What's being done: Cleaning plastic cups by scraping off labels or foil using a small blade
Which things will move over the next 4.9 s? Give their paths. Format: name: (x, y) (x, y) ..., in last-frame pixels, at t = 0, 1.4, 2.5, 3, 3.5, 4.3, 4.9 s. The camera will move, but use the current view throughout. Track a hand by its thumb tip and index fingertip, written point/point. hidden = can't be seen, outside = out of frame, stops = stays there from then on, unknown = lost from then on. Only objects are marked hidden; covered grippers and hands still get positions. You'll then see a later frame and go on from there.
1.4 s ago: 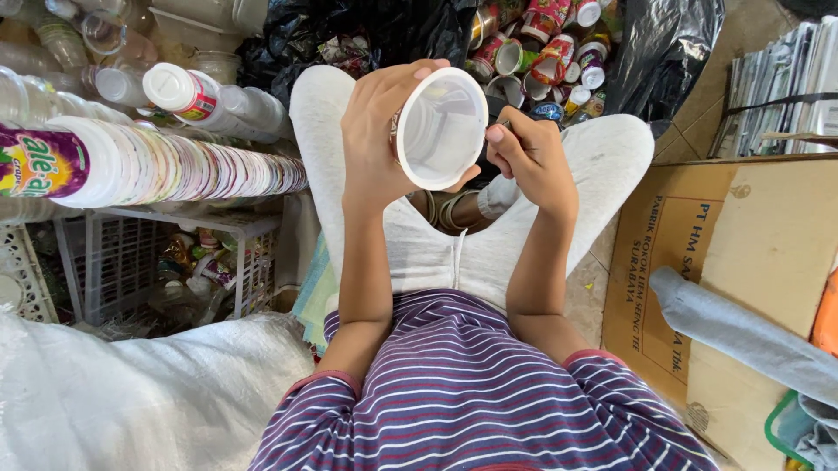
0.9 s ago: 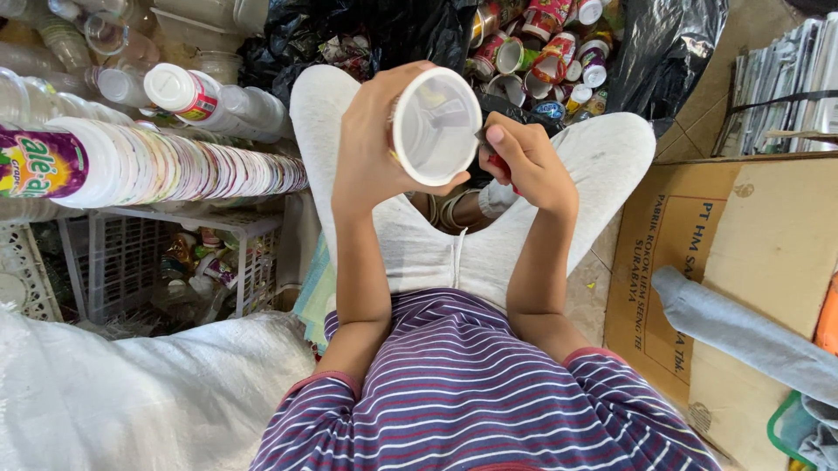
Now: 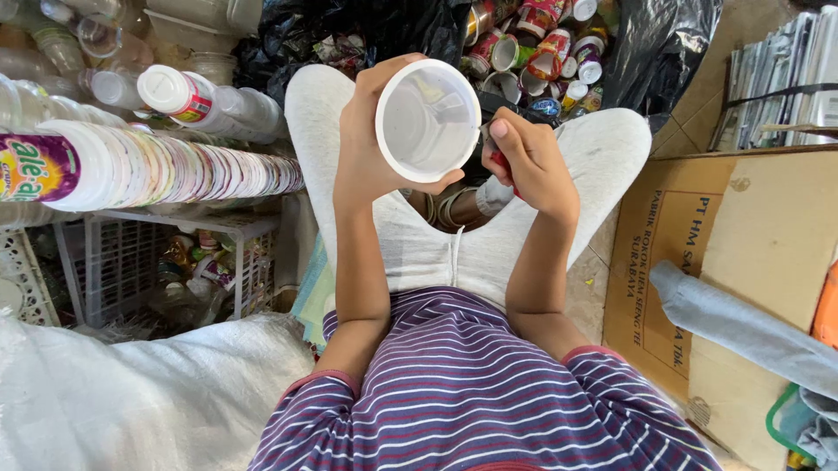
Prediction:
white plastic cup with dark brown label: (427, 120) (408, 105) (129, 54) (179, 106) stops
red-handled utility knife: (500, 157) (490, 132) (178, 43) (251, 86) (265, 41) (563, 134) (550, 80)
red and white Ale-ale plastic cup: (549, 56) (549, 56) (549, 56) (549, 56) (549, 56) (552, 78) (488, 76)
left hand: (465, 168)/(413, 69) (445, 130)/(400, 64) (242, 141)/(268, 83) (256, 117)/(268, 73) (258, 110)/(287, 74) (389, 73)/(403, 68) (472, 44)/(498, 46)
right hand: (497, 121)/(500, 154) (466, 132)/(468, 123) (172, 92)/(144, 25) (210, 123)/(176, 87) (178, 26)/(190, 7) (558, 83)/(572, 80) (509, 89)/(525, 68)

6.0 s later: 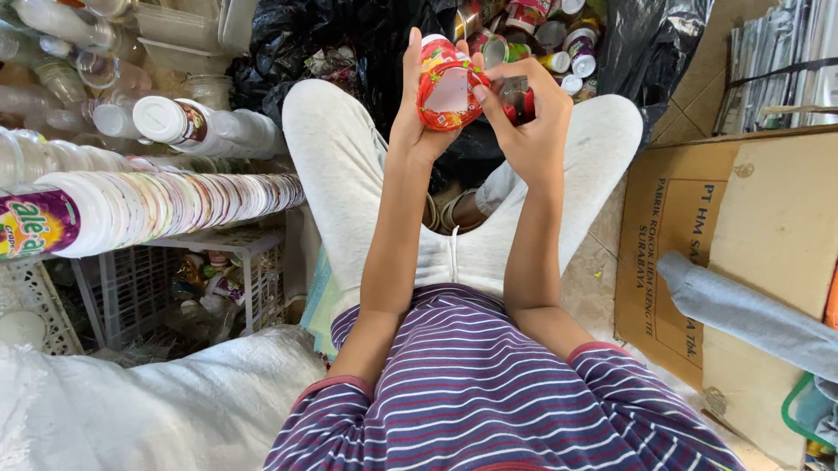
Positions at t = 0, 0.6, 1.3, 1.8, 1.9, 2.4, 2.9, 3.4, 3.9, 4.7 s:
red-handled utility knife: (521, 101) (482, 95) (459, 113) (462, 112) (461, 115) (461, 160) (462, 164) (482, 142) (483, 141) (504, 124)
red and white Ale-ale plastic cup: (448, 85) (427, 80) (415, 98) (384, 92) (380, 88) (380, 102) (379, 116) (388, 115) (366, 117) (410, 115)
left hand: (409, 42)/(444, 42) (386, 55)/(408, 53) (361, 52)/(399, 56) (362, 63)/(378, 50) (349, 60)/(370, 41) (327, 71)/(340, 55) (335, 100)/(330, 90) (339, 91)/(343, 86) (309, 100)/(337, 76) (341, 76)/(383, 65)
right hand: (475, 91)/(489, 76) (421, 121)/(465, 43) (416, 142)/(439, 70) (470, 103)/(459, 86) (469, 102)/(462, 100) (441, 161)/(439, 150) (438, 171)/(435, 156) (446, 148)/(452, 133) (456, 142)/(453, 128) (475, 111)/(487, 90)

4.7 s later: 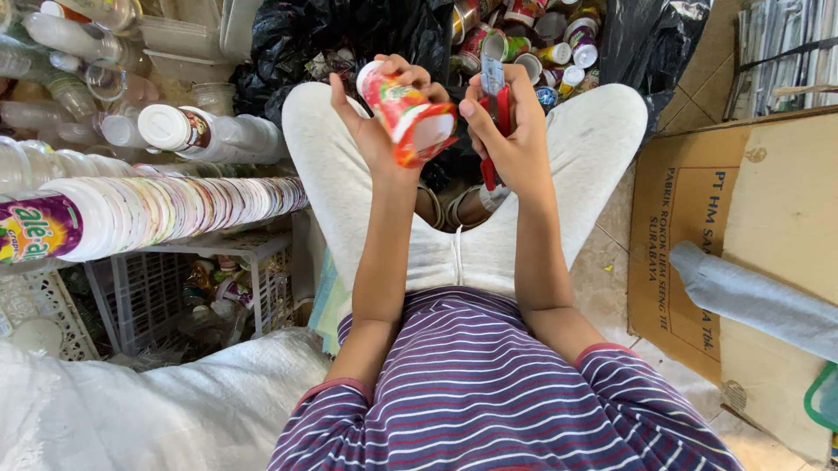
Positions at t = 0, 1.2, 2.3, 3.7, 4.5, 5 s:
red-handled utility knife: (496, 115) (487, 127) (482, 144) (473, 141) (413, 91) (397, 74)
red and white Ale-ale plastic cup: (403, 111) (436, 105) (396, 95) (376, 127) (343, 122) (333, 112)
left hand: (333, 76)/(374, 63) (415, 80)/(426, 77) (385, 76)/(383, 58) (366, 107)/(383, 96) (326, 104)/(334, 102) (307, 100)/(318, 97)
right hand: (466, 103)/(477, 81) (459, 130)/(462, 103) (460, 149)/(478, 147) (436, 147)/(447, 140) (386, 111)/(398, 100) (368, 92)/(373, 82)

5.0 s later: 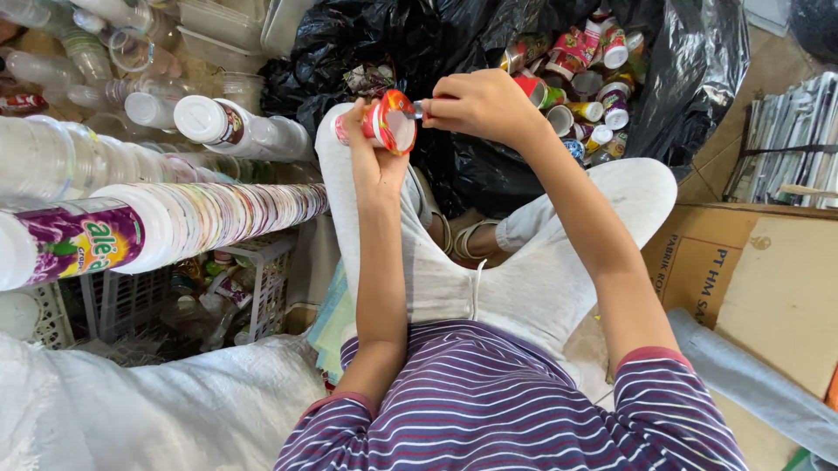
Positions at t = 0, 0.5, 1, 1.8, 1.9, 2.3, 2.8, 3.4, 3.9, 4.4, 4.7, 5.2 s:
red-handled utility knife: (461, 103) (432, 134) (461, 158) (519, 138) (520, 134) (530, 122) (506, 170) (519, 194) (553, 163) (552, 138) (534, 93) (455, 79)
red and white Ale-ale plastic cup: (378, 123) (348, 124) (375, 136) (417, 134) (417, 133) (427, 138) (414, 126) (417, 159) (447, 153) (441, 150) (418, 142) (354, 87)
left hand: (356, 107)/(366, 105) (334, 110)/(347, 94) (359, 121)/(369, 108) (399, 111)/(408, 103) (400, 110)/(410, 102) (401, 114)/(416, 114) (396, 126)/(414, 94) (407, 141)/(417, 128) (430, 127)/(444, 119) (429, 121)/(449, 122) (402, 115)/(427, 113) (341, 67)/(359, 50)
right hand: (427, 115)/(435, 106) (411, 147)/(418, 128) (438, 172)/(455, 158) (485, 148)/(496, 139) (484, 144)/(496, 135) (486, 133)/(498, 124) (479, 175)/(502, 166) (486, 197)/(505, 188) (504, 167)/(517, 159) (497, 148)/(516, 146) (467, 123)/(476, 124) (425, 88)/(434, 70)

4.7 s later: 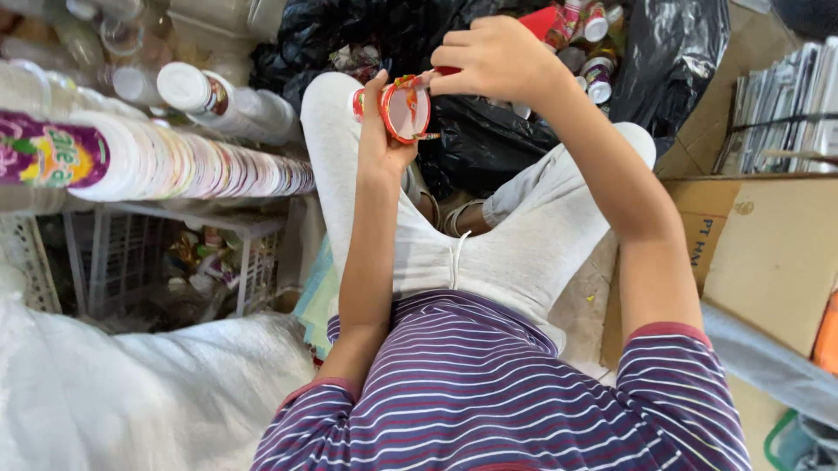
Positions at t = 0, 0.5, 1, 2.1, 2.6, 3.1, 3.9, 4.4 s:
red-handled utility knife: (498, 44) (424, 37) (409, 6) (430, 123) (422, 145) (431, 147) (477, 86) (482, 126)
red and white Ale-ale plastic cup: (395, 107) (332, 52) (338, 18) (314, 67) (319, 98) (308, 100) (331, 77) (386, 74)
left hand: (378, 78)/(404, 80) (318, 30)/(336, 17) outside (289, 58)/(301, 36) (291, 94)/(306, 72) (280, 97)/(294, 74) (291, 62)/(321, 47) (398, 76)/(360, 30)
right hand: (437, 78)/(445, 77) (396, 46)/(404, 28) (396, 4)/(401, 23) (415, 117)/(421, 110) (419, 155)/(417, 149) (417, 147)/(421, 143) (457, 61)/(456, 55) (494, 94)/(479, 59)

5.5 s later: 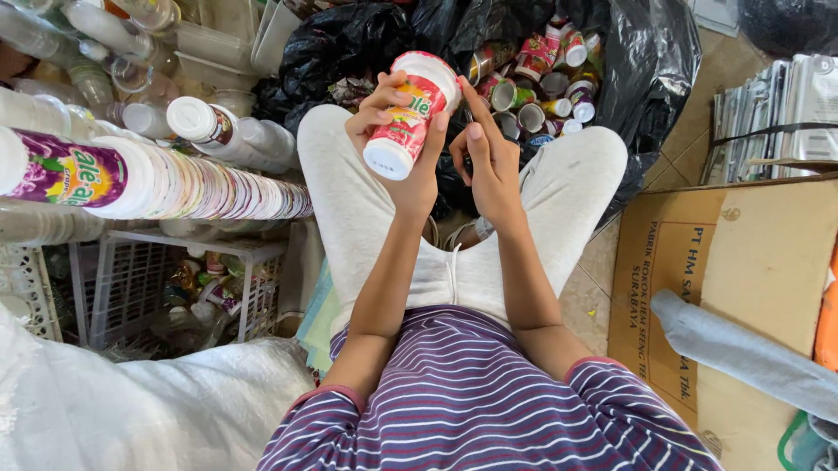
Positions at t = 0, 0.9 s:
left hand: (443, 114)/(390, 117) (451, 120)/(405, 125)
right hand: (474, 121)/(465, 81) (474, 120)/(491, 70)

